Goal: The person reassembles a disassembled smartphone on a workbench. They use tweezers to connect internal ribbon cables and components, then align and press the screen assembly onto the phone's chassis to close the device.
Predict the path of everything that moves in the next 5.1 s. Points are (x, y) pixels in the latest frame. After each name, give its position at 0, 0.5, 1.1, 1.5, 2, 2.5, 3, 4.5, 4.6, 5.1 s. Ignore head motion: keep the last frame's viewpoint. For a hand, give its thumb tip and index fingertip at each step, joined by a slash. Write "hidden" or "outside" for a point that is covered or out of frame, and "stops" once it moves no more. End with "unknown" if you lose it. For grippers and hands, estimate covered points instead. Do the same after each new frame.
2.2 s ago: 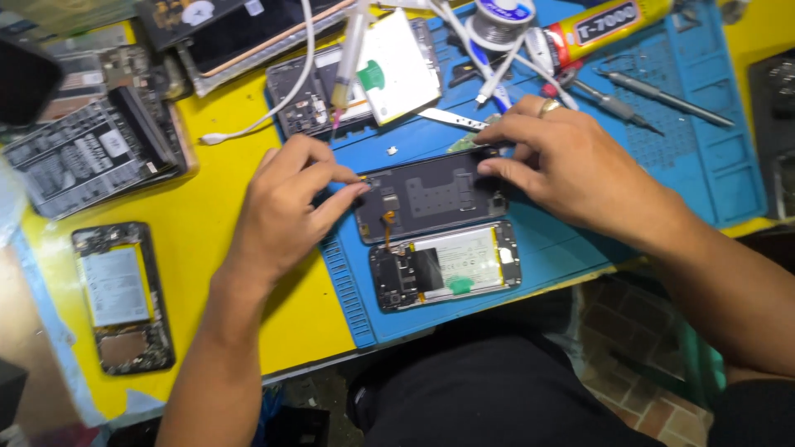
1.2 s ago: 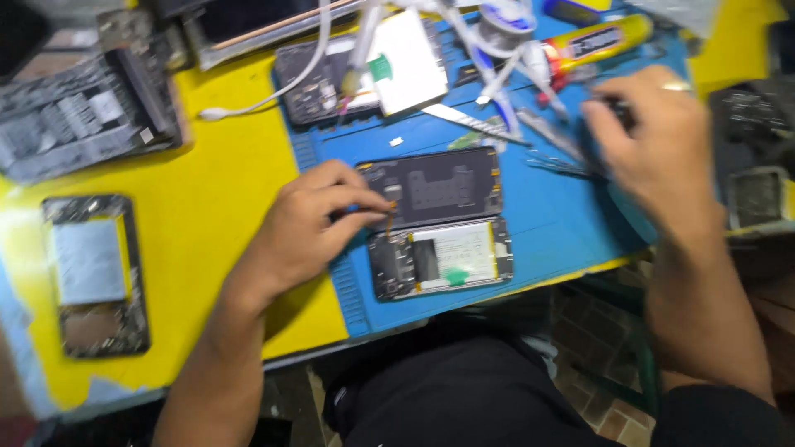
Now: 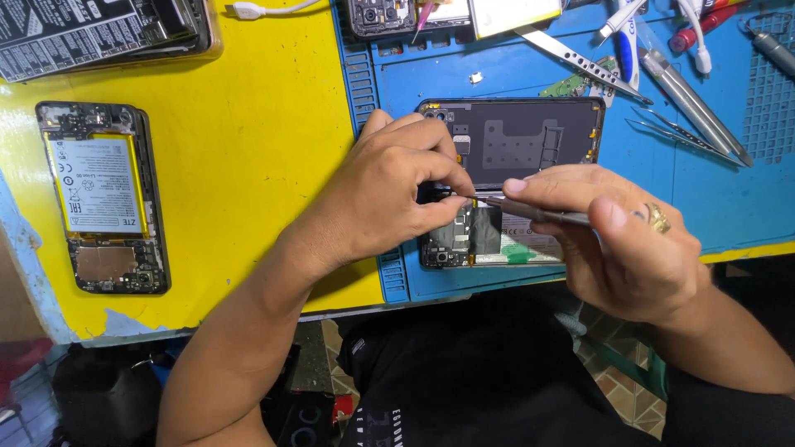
gray precision screwdriver: (544, 214) (530, 214) (522, 217) (521, 220) (508, 235) (496, 248) (496, 283) (454, 328) (452, 333) (455, 339)
left hand: (465, 199)/(465, 197) (457, 203)/(482, 205) (451, 181)/(472, 179) (392, 98)/(399, 84) (415, 82)/(415, 94) (399, 77)/(376, 91) (456, 229)/(446, 233) (435, 254)/(431, 258) stops
right hand: (543, 218)/(607, 207) (534, 221)/(549, 207) (513, 216)/(514, 194) (524, 213)/(529, 190) (523, 210)/(518, 196) (508, 219)/(508, 210) (538, 262)/(583, 269) (470, 327)/(456, 320) (494, 331)/(453, 319) (462, 341)/(437, 331)

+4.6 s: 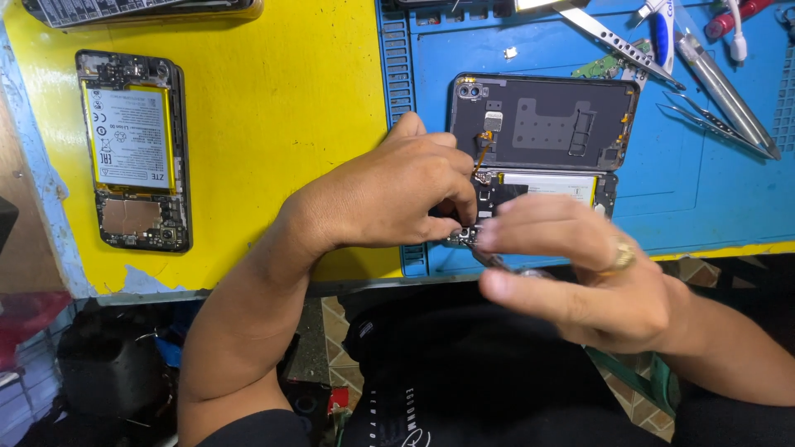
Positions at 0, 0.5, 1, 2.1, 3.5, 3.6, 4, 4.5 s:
gray precision screwdriver: (503, 266) (497, 276) (483, 273) (647, 105) outside stops
left hand: (458, 228)/(459, 231) (456, 228)/(460, 231) (466, 239)/(461, 226) (509, 196)/(508, 182) (502, 251)/(503, 234) (511, 244)/(505, 233) (533, 251)/(535, 249) (538, 258)/(576, 260)
right hand: (527, 290)/(487, 275) (492, 301)/(470, 286) (471, 319)/(452, 260) (643, 147)/(711, 83) (554, 258)/(555, 232) (562, 250)/(554, 231) (546, 263)/(555, 233) (572, 249)/(562, 231)

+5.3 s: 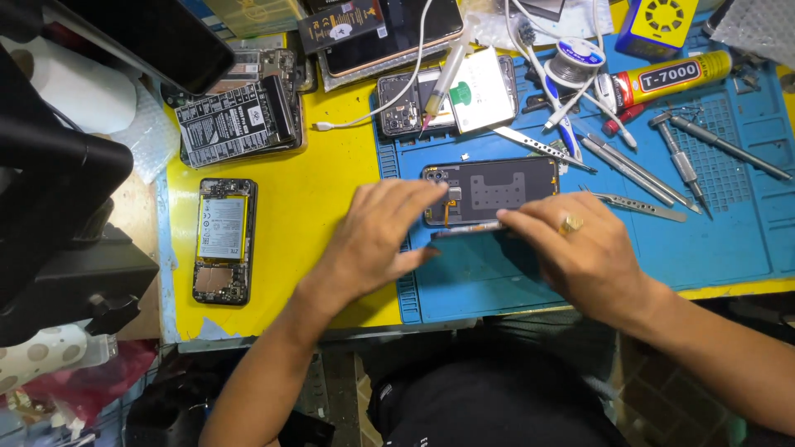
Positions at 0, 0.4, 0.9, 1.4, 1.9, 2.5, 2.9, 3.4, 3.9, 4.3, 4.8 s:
dark blue phone back cover: (491, 190) (489, 201) (470, 177) (501, 175) (559, 186) (553, 203) (520, 224) (515, 240) (510, 223) (499, 228) (487, 234)
phone body with screen and battery: (497, 225) (508, 193) (527, 209) (539, 207) (537, 200) (561, 217) (523, 237) (514, 246) (517, 233) (507, 248) (482, 261)
left hand: (437, 259)/(445, 189) (445, 237)/(442, 161) (456, 193)/(443, 85) (506, 184)/(507, 82) (545, 222)/(575, 119) (555, 257)/(589, 146) (512, 288)/(540, 156) (502, 304)/(543, 179) (492, 259)/(487, 207) (469, 268)/(469, 229) (466, 263)/(465, 228)
right hand: (535, 221)/(505, 211) (525, 175)/(511, 153) (540, 202)/(531, 176) (552, 256)/(533, 185) (499, 257)/(515, 189) (497, 273)/(525, 214) (490, 279)/(526, 196) (485, 283)/(527, 200) (487, 253)/(553, 193) (490, 255)/(539, 207) (474, 263)/(505, 233)

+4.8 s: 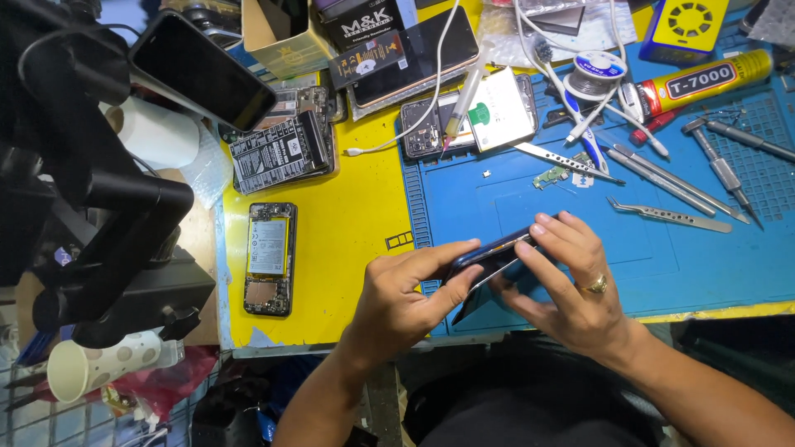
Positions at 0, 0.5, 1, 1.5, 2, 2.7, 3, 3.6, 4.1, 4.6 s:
dark blue phone back cover: (497, 251) (492, 254) (515, 238) (502, 235) (494, 245) (483, 275) (486, 276) (498, 268) (503, 262) (500, 261)
phone body with screen and battery: (499, 276) (495, 279) (534, 256) (524, 251) (494, 270) (490, 295) (492, 298) (503, 286) stops
left hand: (479, 278)/(476, 245) (464, 279)/(469, 255) (497, 277)/(487, 239) (482, 273)/(477, 235) (477, 304)/(474, 261) (474, 305)/(484, 290) (475, 306)/(484, 289) (474, 300)/(484, 285) (469, 299)/(479, 284) (469, 300)/(478, 283)
right hand: (494, 277)/(520, 249) (495, 278)/(511, 253) (509, 266)/(570, 209) (504, 264)/(554, 211) (508, 268)/(509, 248) (496, 284)/(475, 257) (496, 280)/(478, 257) (516, 272)/(504, 251) (543, 268)/(513, 235) (547, 256)/(521, 241)

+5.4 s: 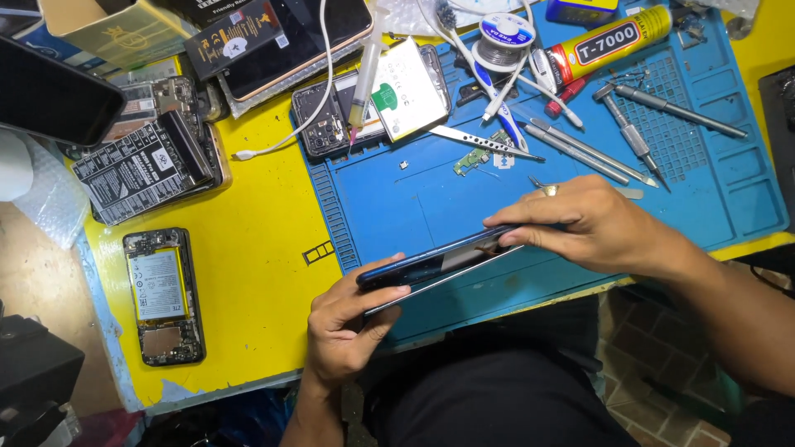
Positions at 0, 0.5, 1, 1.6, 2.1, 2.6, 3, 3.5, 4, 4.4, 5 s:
dark blue phone back cover: (441, 255) (444, 255) (436, 259) (435, 256) (429, 256) (434, 259) (438, 256) (431, 248) (386, 202) (456, 241) (488, 227)
phone body with screen and battery: (450, 272) (450, 274) (444, 278) (440, 275) (436, 278) (446, 282) (448, 280) (440, 262) (399, 215) (433, 228) (460, 221)
left hand: (398, 308)/(404, 291) (399, 310)/(406, 294) (400, 311)/(406, 295) (398, 309)/(405, 293) (397, 312)/(403, 294) (401, 313)/(406, 297) (402, 315)/(406, 297) (395, 301)/(400, 283) (378, 278)/(368, 257) (416, 313)/(419, 285) (455, 334)/(395, 194)
right hand: (509, 247)/(486, 220) (512, 254)/(473, 216) (504, 250)/(468, 228) (490, 253)/(448, 226) (474, 253)/(445, 227) (506, 242)/(475, 224) (523, 244)/(486, 204) (508, 232)/(491, 209) (506, 221)/(512, 182) (435, 262)/(432, 180) (451, 298)/(474, 203)

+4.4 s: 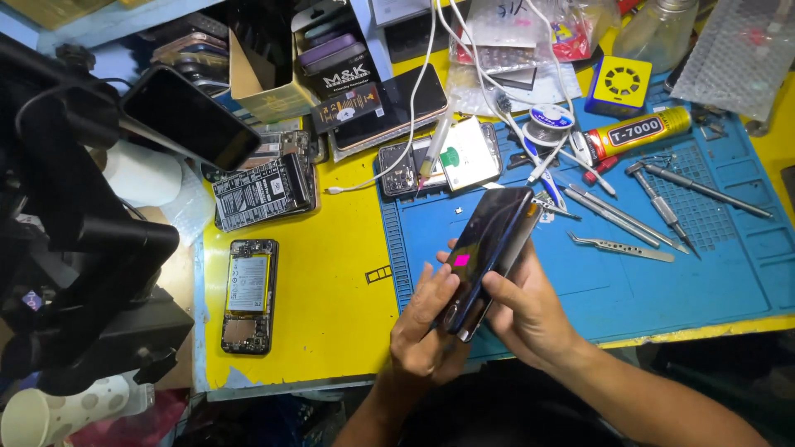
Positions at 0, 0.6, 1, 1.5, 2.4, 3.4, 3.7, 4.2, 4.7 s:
dark blue phone back cover: (503, 267) (530, 260) (486, 271) (465, 298) (497, 276) (503, 266) (498, 280) stops
phone body with screen and battery: (484, 255) (507, 253) (496, 274) (476, 298) (507, 296) (513, 280) (505, 301) stops
left hand: (463, 324)/(469, 298) (499, 328)/(462, 219) (508, 329)/(506, 222) (502, 350)/(485, 247) (475, 300)/(477, 270) (475, 290)/(469, 258) (475, 306)/(474, 275) (467, 305)/(468, 286) (474, 299)/(470, 281)
right hand: (485, 277)/(486, 220) (494, 314)/(520, 241) (490, 329)/(507, 268) (497, 340)/(509, 270) (513, 298)/(534, 293) (514, 303)/(547, 268) (532, 298)/(529, 298) (522, 301)/(516, 307) (535, 310)/(504, 318)

